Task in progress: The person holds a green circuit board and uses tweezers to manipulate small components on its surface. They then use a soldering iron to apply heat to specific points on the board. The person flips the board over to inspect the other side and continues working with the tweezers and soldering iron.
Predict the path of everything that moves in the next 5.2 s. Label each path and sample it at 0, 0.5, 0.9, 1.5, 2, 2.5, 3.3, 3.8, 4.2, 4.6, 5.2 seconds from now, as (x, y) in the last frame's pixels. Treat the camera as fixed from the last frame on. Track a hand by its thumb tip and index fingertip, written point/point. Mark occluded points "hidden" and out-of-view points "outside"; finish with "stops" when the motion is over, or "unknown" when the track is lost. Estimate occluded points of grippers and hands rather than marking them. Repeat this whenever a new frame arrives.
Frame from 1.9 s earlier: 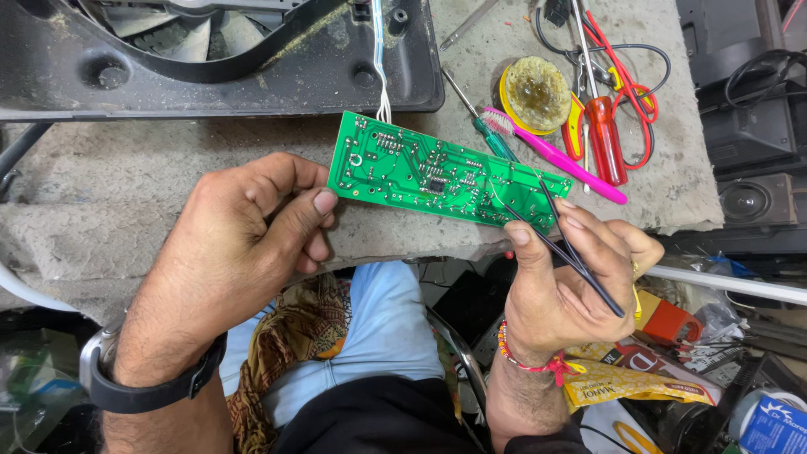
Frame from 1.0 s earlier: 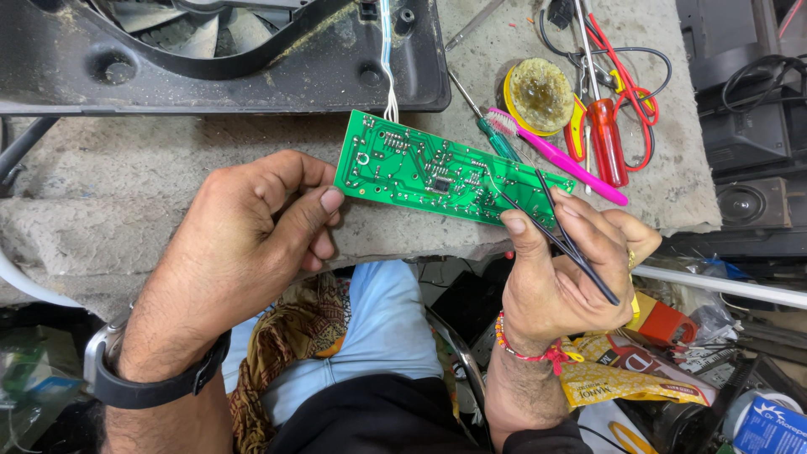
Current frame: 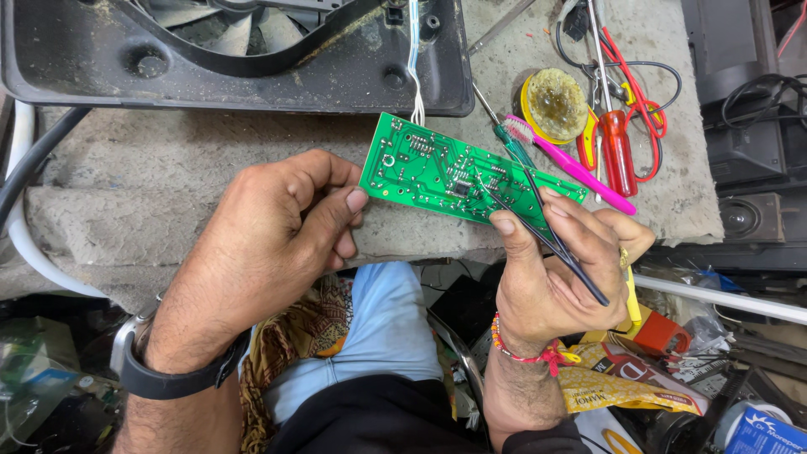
black curved tweezers: (550, 241) (541, 238) (544, 239) (538, 239) (534, 235) (534, 235) (529, 227) (521, 217) (509, 214) (581, 252) (504, 276)
right hand: (492, 209)/(548, 212) (487, 207)/(538, 209) (487, 208)/(542, 207) (481, 207)/(535, 208) (476, 206)/(530, 205) (478, 207)/(532, 202) (474, 198)/(528, 198) (468, 190)/(518, 189) (455, 187)/(508, 186) (512, 221)/(594, 214) (458, 272)/(491, 248)

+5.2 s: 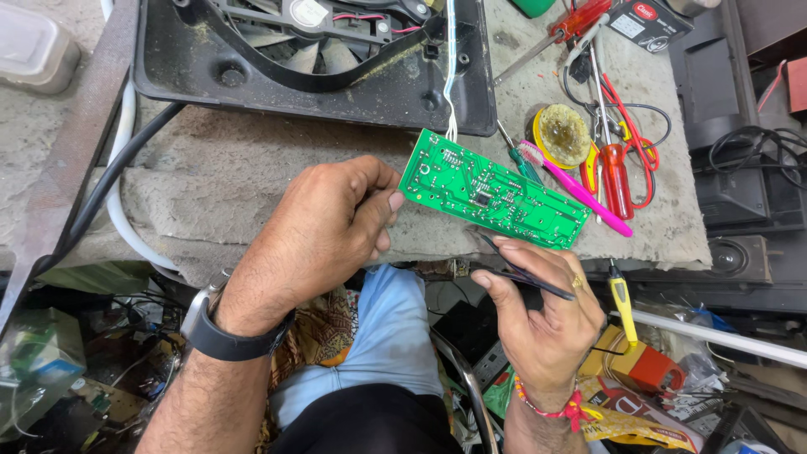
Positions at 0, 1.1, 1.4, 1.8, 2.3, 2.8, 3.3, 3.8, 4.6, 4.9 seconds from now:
green circuit board: (489, 193) (488, 192) (486, 191) (485, 188) (484, 199) (481, 199) (478, 197) (472, 198) (471, 189) (472, 185)
black curved tweezers: (520, 274) (592, 254) (582, 223) (584, 218) (551, 177) (542, 173) (538, 163) (529, 169) (521, 160) (524, 164)
left hand: (400, 197)/(400, 201) (402, 196)/(399, 200) (403, 198)/(403, 198) (403, 195)/(401, 196) (401, 201)/(396, 204) (399, 204)/(396, 204) (397, 203)/(391, 197) (395, 201)/(385, 223) (389, 204)/(387, 214) (389, 201)/(387, 196)
right hand: (477, 269)/(511, 246) (528, 236)/(585, 223) (518, 204)/(568, 196) (520, 199)/(576, 185) (495, 183)/(537, 157) (488, 177)/(526, 153) (489, 170)/(522, 146) (481, 174)/(510, 158) (473, 168)/(501, 151) (478, 167)/(506, 152)

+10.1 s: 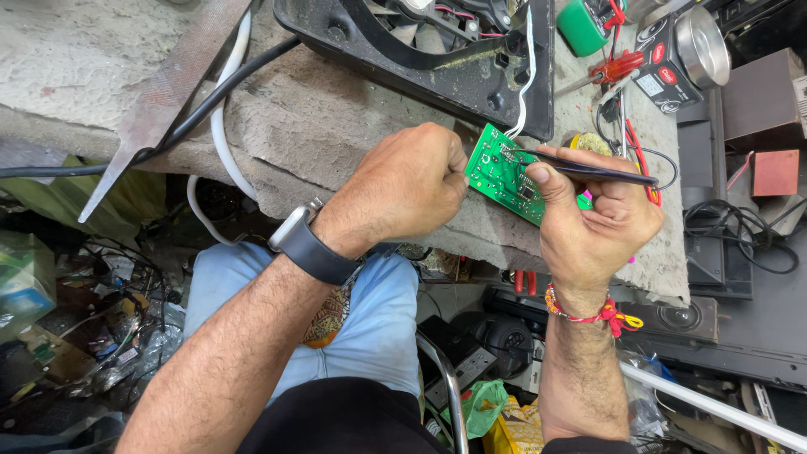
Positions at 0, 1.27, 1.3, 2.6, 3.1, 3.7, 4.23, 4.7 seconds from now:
green circuit board: (527, 182) (530, 168) (529, 163) (484, 189) (493, 205) (488, 200) (487, 194) (485, 202)
black curved tweezers: (581, 169) (741, 368) (742, 371) (628, 229) (658, 267) (651, 270) (710, 309) (647, 284)
left hand: (457, 183)/(453, 187) (447, 127)/(446, 137) (445, 120)/(445, 131) (425, 93)/(424, 113) (441, 114)/(440, 134) (437, 115)/(436, 142) (437, 125)/(434, 144) (436, 135)/(434, 149)
right hand: (536, 161)/(565, 152) (710, 342)/(735, 339) (711, 344)/(737, 342) (598, 241)/(616, 221) (617, 259)/(652, 238) (609, 260)/(641, 243) (661, 291)/(703, 290) (592, 272)/(635, 258)

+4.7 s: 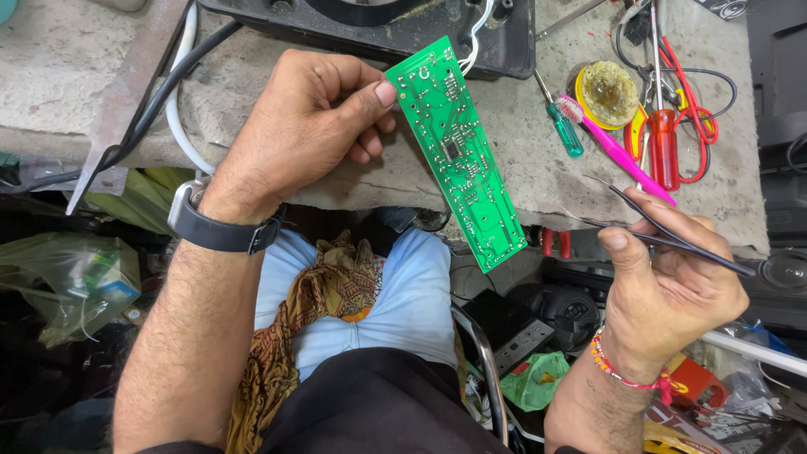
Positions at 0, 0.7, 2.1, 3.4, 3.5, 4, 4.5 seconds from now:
black curved tweezers: (670, 236) (621, 252) (535, 208) (537, 214) (538, 217) (526, 212) (526, 214)
right hand: (600, 226)/(655, 206) (559, 234)/(611, 215) (491, 187)/(522, 180) (496, 198)/(526, 188) (494, 204)/(526, 191) (485, 199)/(512, 190) (486, 201)/(516, 189)

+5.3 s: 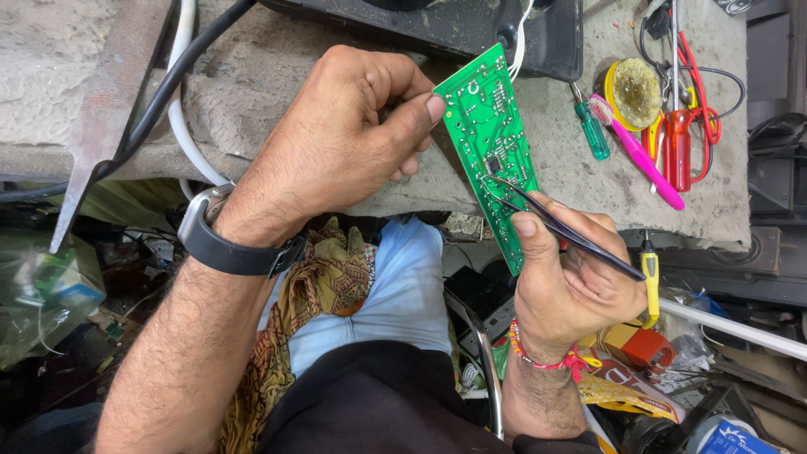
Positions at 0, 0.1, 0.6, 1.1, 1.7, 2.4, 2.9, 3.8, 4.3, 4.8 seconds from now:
black curved tweezers: (567, 232) (566, 233) (585, 241) (579, 240) (583, 237) (605, 241) (597, 236) stops
right hand: (522, 213)/(552, 207) (521, 216)/(551, 208) (540, 220)/(573, 216) (533, 218)/(565, 211) (537, 216)/(568, 210) (566, 223)/(595, 222) (557, 216)/(592, 213) (556, 215)/(582, 217) (564, 223)/(597, 219) (559, 221)/(592, 219)

